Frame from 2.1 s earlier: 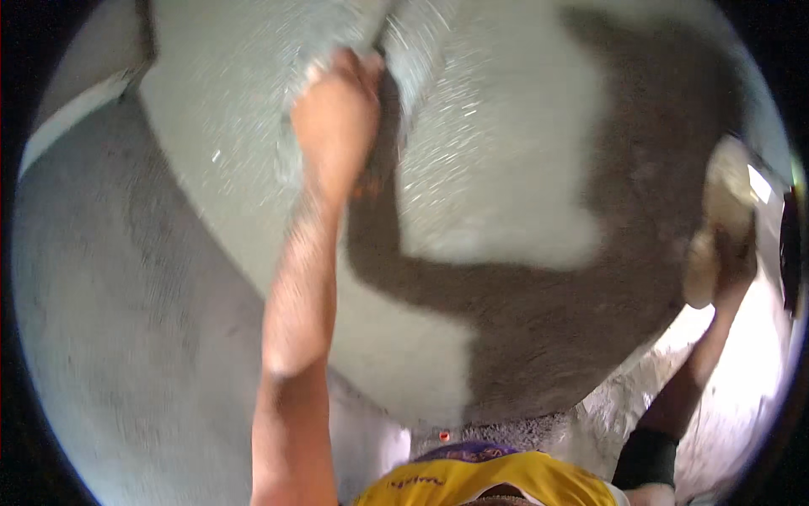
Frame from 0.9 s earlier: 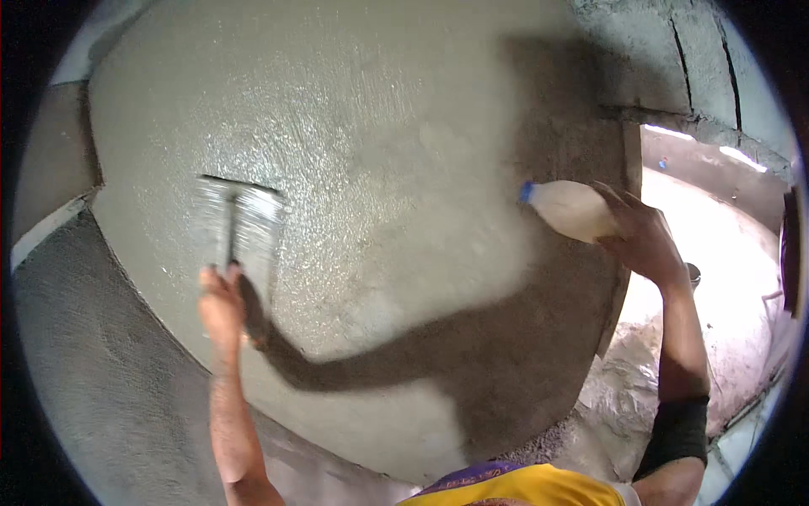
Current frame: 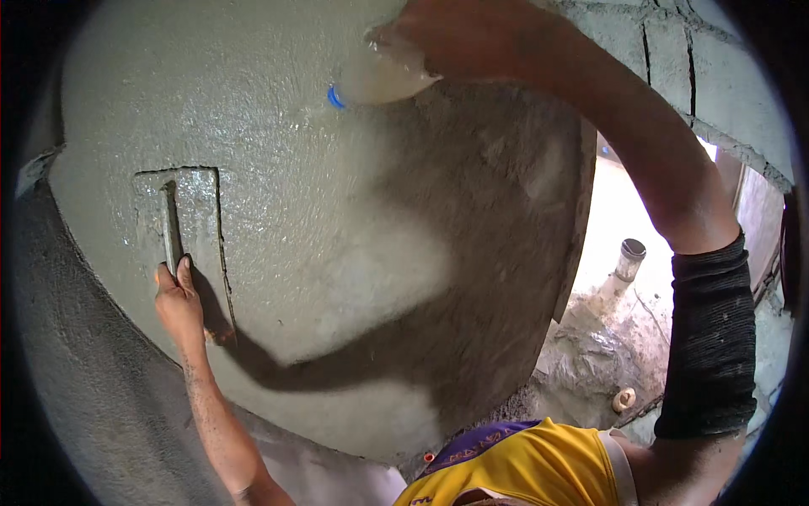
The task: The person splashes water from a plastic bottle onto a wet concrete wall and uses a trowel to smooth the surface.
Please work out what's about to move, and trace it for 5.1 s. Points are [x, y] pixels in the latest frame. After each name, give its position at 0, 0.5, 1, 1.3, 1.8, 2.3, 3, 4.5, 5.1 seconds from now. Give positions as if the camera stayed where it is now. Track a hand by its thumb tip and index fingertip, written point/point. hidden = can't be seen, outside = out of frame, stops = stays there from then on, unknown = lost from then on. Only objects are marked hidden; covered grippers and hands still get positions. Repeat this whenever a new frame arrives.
plastic water bottle with blue cap: [386, 70] [568, 71] [605, 173] [593, 149] [497, 137] [542, 93] [567, 207] [611, 229] [597, 235]
rectangular steel finishing trowel: [183, 253] [262, 76] [303, 233] [353, 73] [244, 214] [344, 112] [377, 52] [448, 81] [427, 55]
left hand: [182, 261]/[173, 272] [277, 58]/[258, 71] [309, 249]/[295, 243] [381, 79]/[355, 79] [245, 226]/[228, 235] [353, 112]/[332, 114] [402, 57]/[382, 63] [463, 87]/[449, 81] [447, 63]/[426, 55]
right hand: [429, 70]/[411, 43] [575, 81]/[581, 58] [612, 183]/[625, 154] [597, 163]/[614, 130] [535, 145]/[515, 108] [567, 113]/[560, 80] [576, 220]/[590, 188] [611, 242]/[625, 213] [598, 247]/[613, 217]

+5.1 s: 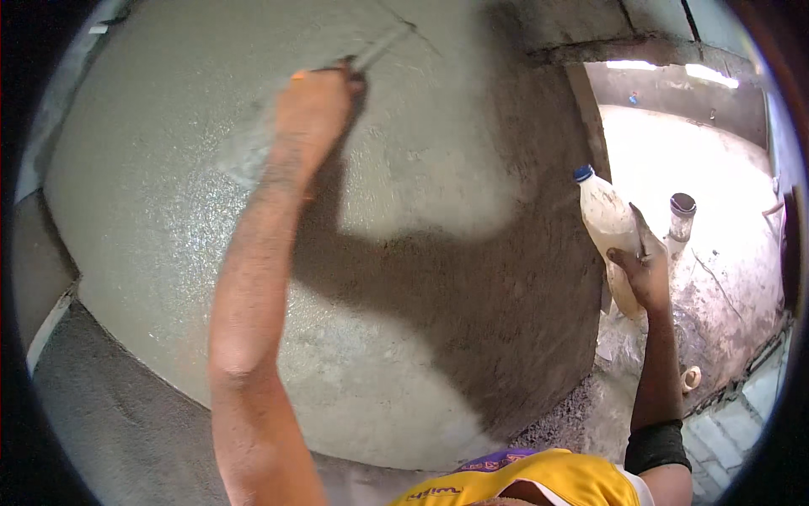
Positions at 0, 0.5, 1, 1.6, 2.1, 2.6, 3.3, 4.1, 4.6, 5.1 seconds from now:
plastic water bottle with blue cap: [613, 237] [602, 246] [608, 261] [595, 224] [582, 209] [591, 240] [577, 222] [576, 243] [617, 235] [600, 207]
rectangular steel finishing trowel: [331, 91] [290, 122] [352, 244] [326, 126] [259, 100] [261, 235] [272, 229] [258, 175] [333, 175] [320, 140]
left hand: [353, 91]/[334, 90] [309, 109]/[292, 102] [360, 255]/[360, 243] [350, 125]/[333, 119] [262, 85]/[248, 85] [265, 246]/[246, 233] [287, 242]/[275, 218] [246, 168]/[227, 169] [352, 179]/[332, 167] [343, 136]/[328, 129]
right hand: [615, 253]/[632, 208] [605, 262]/[619, 215] [612, 277]/[626, 231] [599, 245]/[614, 197] [590, 229]/[599, 179] [593, 258]/[609, 208] [580, 241]/[594, 185] [581, 258]/[593, 212] [621, 253]/[633, 208] [609, 233]/[622, 179]

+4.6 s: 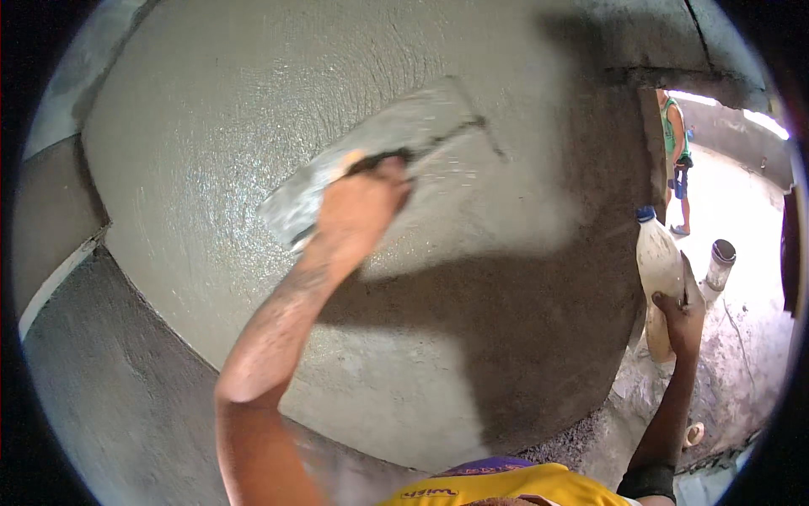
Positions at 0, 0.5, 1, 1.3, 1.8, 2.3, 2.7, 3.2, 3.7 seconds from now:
plastic water bottle with blue cap: [660, 278] [649, 247] [655, 251] [663, 271] [614, 232] [652, 241] [625, 227] [620, 246] [668, 305]
rectangular steel finishing trowel: [382, 171] [373, 133] [372, 89] [311, 205] [375, 75] [296, 136] [367, 152] [230, 214] [419, 197]
left hand: [401, 178]/[382, 162] [398, 132]/[382, 122] [398, 84]/[377, 77] [303, 214]/[287, 208] [403, 65]/[387, 58] [303, 117]/[284, 121] [407, 131]/[394, 127] [215, 218]/[207, 217] [448, 204]/[446, 189]
right hand: [660, 298]/[680, 253] [654, 276]/[675, 221] [656, 279]/[678, 226] [661, 287]/[683, 239] [615, 257]/[638, 203] [659, 264]/[678, 216] [634, 243]/[651, 200] [624, 274]/[645, 209] [658, 333]/[694, 277]

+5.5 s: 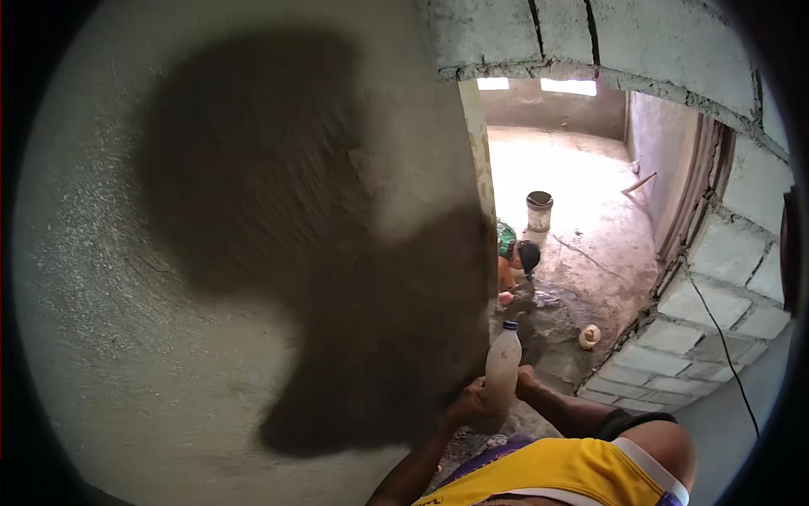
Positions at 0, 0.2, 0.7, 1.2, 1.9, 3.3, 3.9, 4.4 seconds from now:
plastic water bottle with blue cap: [502, 371] [477, 357] [480, 336] [483, 314] [342, 151] outside outside outside
rectangular steel finishing trowel: hidden [524, 343] [511, 332] [510, 304] [531, 316] [458, 238] [379, 17] [406, 93]
left hand: [495, 407]/[493, 387] [486, 390]/[479, 375] [514, 360]/[497, 343] [513, 345]/[497, 326] [264, 173]/[285, 103] [195, 2]/outside outside outside
right hand: [500, 371]/[499, 376] [516, 350]/[515, 352] [516, 328]/[490, 335] [513, 317]/[506, 323] [525, 320]/[529, 322] [480, 247]/[482, 245] [383, 20]/[385, 16] [415, 74]/[413, 74]

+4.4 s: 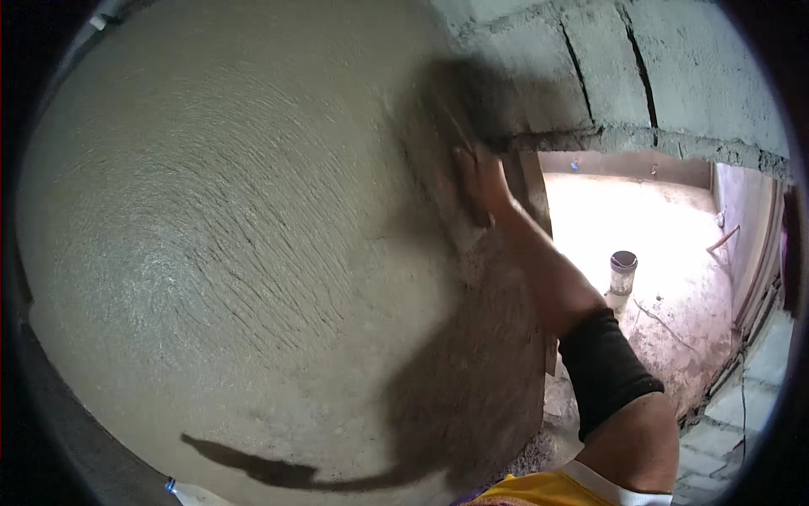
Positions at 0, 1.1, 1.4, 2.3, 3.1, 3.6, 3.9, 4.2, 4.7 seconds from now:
plastic water bottle with blue cap: [198, 496] [221, 412] [208, 412] [207, 392] [198, 446] [257, 402] [227, 422] [224, 334] [314, 258]
rectangular steel finishing trowel: [449, 171] [411, 231] [435, 279] [417, 146] [414, 173] [337, 97] [437, 190] [398, 274] [500, 314]
left hand: outside [254, 462]/[225, 426] [241, 460]/[213, 424] [241, 448]/[209, 408] [236, 486]/[203, 448] [283, 455]/[249, 416] [257, 468]/[218, 427] [241, 400]/[202, 347] [264, 311]/[256, 242]
right hand: [456, 151]/[458, 148] [423, 235]/[420, 235] [447, 283]/[453, 277] [425, 142]/[434, 137] [435, 163]/[439, 155] [328, 102]/[333, 93] [441, 180]/[445, 175] [406, 283]/[406, 278] [508, 319]/[508, 318]

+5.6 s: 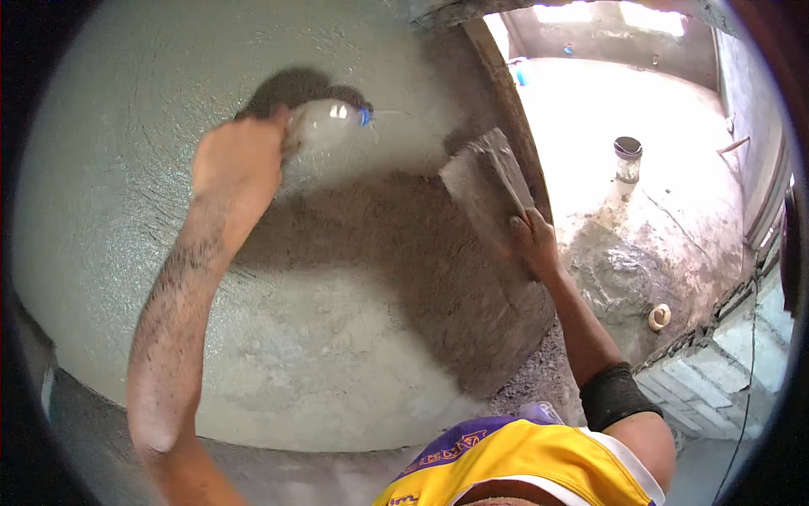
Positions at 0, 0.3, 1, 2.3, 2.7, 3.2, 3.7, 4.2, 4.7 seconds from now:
plastic water bottle with blue cap: [316, 128] [265, 299] [271, 440] [262, 429] [275, 423] [270, 434] [275, 426] [268, 434] [274, 422]
rectangular steel finishing trowel: [499, 209] [447, 192] [461, 173] [393, 205] [263, 109] [349, 200] [375, 254] [423, 174] [308, 84]
left hand: [253, 157]/[268, 118] [268, 351]/[233, 323] [300, 453]/[281, 443] [289, 449]/[270, 433] [297, 444]/[277, 428] [290, 454]/[275, 439] [296, 451]/[276, 430] [291, 454]/[276, 438] [297, 443]/[279, 425]
right hand: [512, 221]/[518, 221] [461, 194]/[466, 194] [472, 171]/[477, 164] [393, 205]/[404, 195] [249, 106]/[260, 79] [360, 209]/[375, 184] [385, 254]/[396, 243] [426, 168]/[441, 170] [297, 79]/[318, 55]

